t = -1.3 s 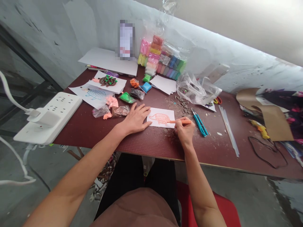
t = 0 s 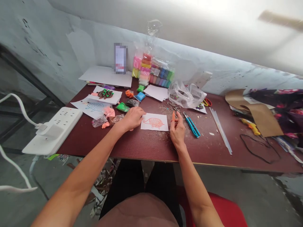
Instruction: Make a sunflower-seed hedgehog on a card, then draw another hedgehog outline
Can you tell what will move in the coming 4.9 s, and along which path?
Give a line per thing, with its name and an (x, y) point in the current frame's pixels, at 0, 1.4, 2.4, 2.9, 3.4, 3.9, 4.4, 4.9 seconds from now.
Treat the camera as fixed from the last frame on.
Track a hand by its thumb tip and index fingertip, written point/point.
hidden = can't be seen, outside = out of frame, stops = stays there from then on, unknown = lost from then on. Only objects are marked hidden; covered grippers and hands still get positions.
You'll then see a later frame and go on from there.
orange marker pen: hidden (171, 120) (168, 126) (168, 126) (167, 126) (168, 126) (168, 126) (167, 121)
left hand: (142, 117)/(145, 117) (149, 125)/(152, 121) (150, 127)/(152, 116) (150, 127)/(151, 117) (150, 127)/(150, 117) (150, 127)/(150, 117) (150, 127)/(151, 117) (149, 122)/(150, 117)

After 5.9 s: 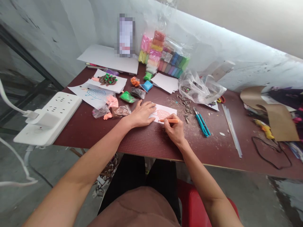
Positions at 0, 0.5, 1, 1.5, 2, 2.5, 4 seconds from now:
orange marker pen: (170, 120) (171, 121) (171, 120) (171, 120) (173, 120) (178, 118) (183, 118)
right hand: (163, 119)/(165, 123) (163, 119)/(166, 123) (165, 119)/(166, 123) (166, 119)/(166, 123) (168, 118)/(168, 122) (174, 115)/(174, 120) (181, 118)/(178, 118)

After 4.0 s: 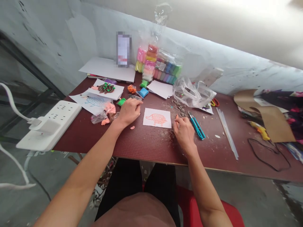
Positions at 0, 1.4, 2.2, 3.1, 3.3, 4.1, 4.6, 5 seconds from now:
left hand: (139, 105)/(143, 105) (129, 95)/(132, 97) (131, 107)/(137, 104) (112, 89)/(116, 85) (114, 89)/(118, 86) (139, 98)/(137, 97) (138, 99)/(138, 97) (139, 102)/(138, 102)
right hand: (175, 122)/(173, 121) (134, 124)/(136, 125) (132, 119)/(131, 119) (142, 98)/(141, 102) (146, 98)/(146, 103) (140, 105)/(142, 106) (143, 105)/(143, 104) (139, 110)/(138, 104)

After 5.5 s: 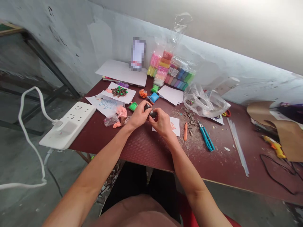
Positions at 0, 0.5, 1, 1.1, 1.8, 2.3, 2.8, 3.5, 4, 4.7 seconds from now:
clear bag of black clay: (150, 111) (149, 110) (151, 111) (150, 111) (149, 108) (144, 105) (144, 102) stops
small lump of black clay: hidden hidden (157, 117) (157, 117) (163, 114) (164, 107) (158, 112) (156, 112) (156, 115) (158, 117)
left hand: (151, 109)/(151, 107) (151, 110)/(148, 110) (155, 109)/(153, 110) (156, 110)/(150, 112) (150, 103)/(149, 103) (141, 106)/(147, 94) (159, 111)/(160, 109) (158, 113)/(157, 111) (159, 119)/(156, 113) (159, 120)/(157, 117)
right hand: (149, 116)/(151, 115) (150, 116)/(149, 111) (152, 116)/(152, 116) (152, 116)/(152, 116) (159, 111)/(158, 114) (163, 109)/(163, 106) (153, 113)/(156, 112) (156, 113)/(157, 114) (158, 117)/(155, 114) (161, 115)/(158, 116)

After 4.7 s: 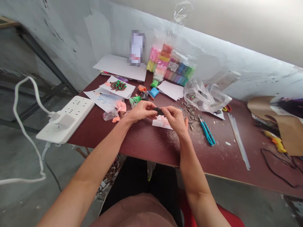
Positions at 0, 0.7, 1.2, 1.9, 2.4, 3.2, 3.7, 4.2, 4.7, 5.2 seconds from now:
clear bag of black clay: (144, 96) (144, 96) (143, 97) (144, 96) (152, 106) (152, 113) (153, 113) (154, 112) (154, 108) (148, 100)
small lump of black clay: (159, 111) (142, 93) (138, 95) hidden hidden hidden hidden (160, 111) (161, 107) (178, 99)
left hand: (159, 113)/(157, 111) (142, 93)/(142, 90) (139, 98)/(139, 93) (149, 100)/(148, 99) (153, 109)/(156, 105) (153, 110)/(157, 110) (154, 111)/(155, 109) (155, 109)/(154, 111) (155, 103)/(152, 105) (145, 99)/(147, 98)
right hand: (161, 109)/(158, 110) (156, 106)/(155, 109) (151, 99)/(149, 99) (153, 105)/(149, 97) (158, 103)/(159, 105) (155, 112)/(154, 111) (154, 114)/(154, 114) (154, 112)/(154, 113) (160, 106)/(160, 108) (181, 95)/(175, 98)

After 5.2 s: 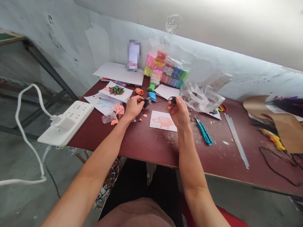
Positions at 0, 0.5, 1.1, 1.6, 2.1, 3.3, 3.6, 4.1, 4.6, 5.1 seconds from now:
small lump of black clay: (173, 100) (167, 102) (150, 107) (150, 104) hidden hidden hidden hidden hidden hidden
left hand: (143, 101)/(144, 101) (141, 91)/(145, 102) (156, 95)/(156, 107) (145, 104)/(149, 102) (148, 104)/(152, 101) (148, 110)/(153, 110) (147, 111)/(152, 111) (148, 111)/(153, 111) (149, 110)/(153, 110) (149, 113)/(154, 114)
right hand: (176, 96)/(170, 100) (170, 98)/(166, 102) (148, 110)/(147, 110) (153, 106)/(152, 105) (158, 97)/(157, 98) (156, 109)/(155, 110) (155, 112)/(153, 112) (155, 111)/(153, 112) (157, 110)/(155, 110) (155, 115)/(153, 117)

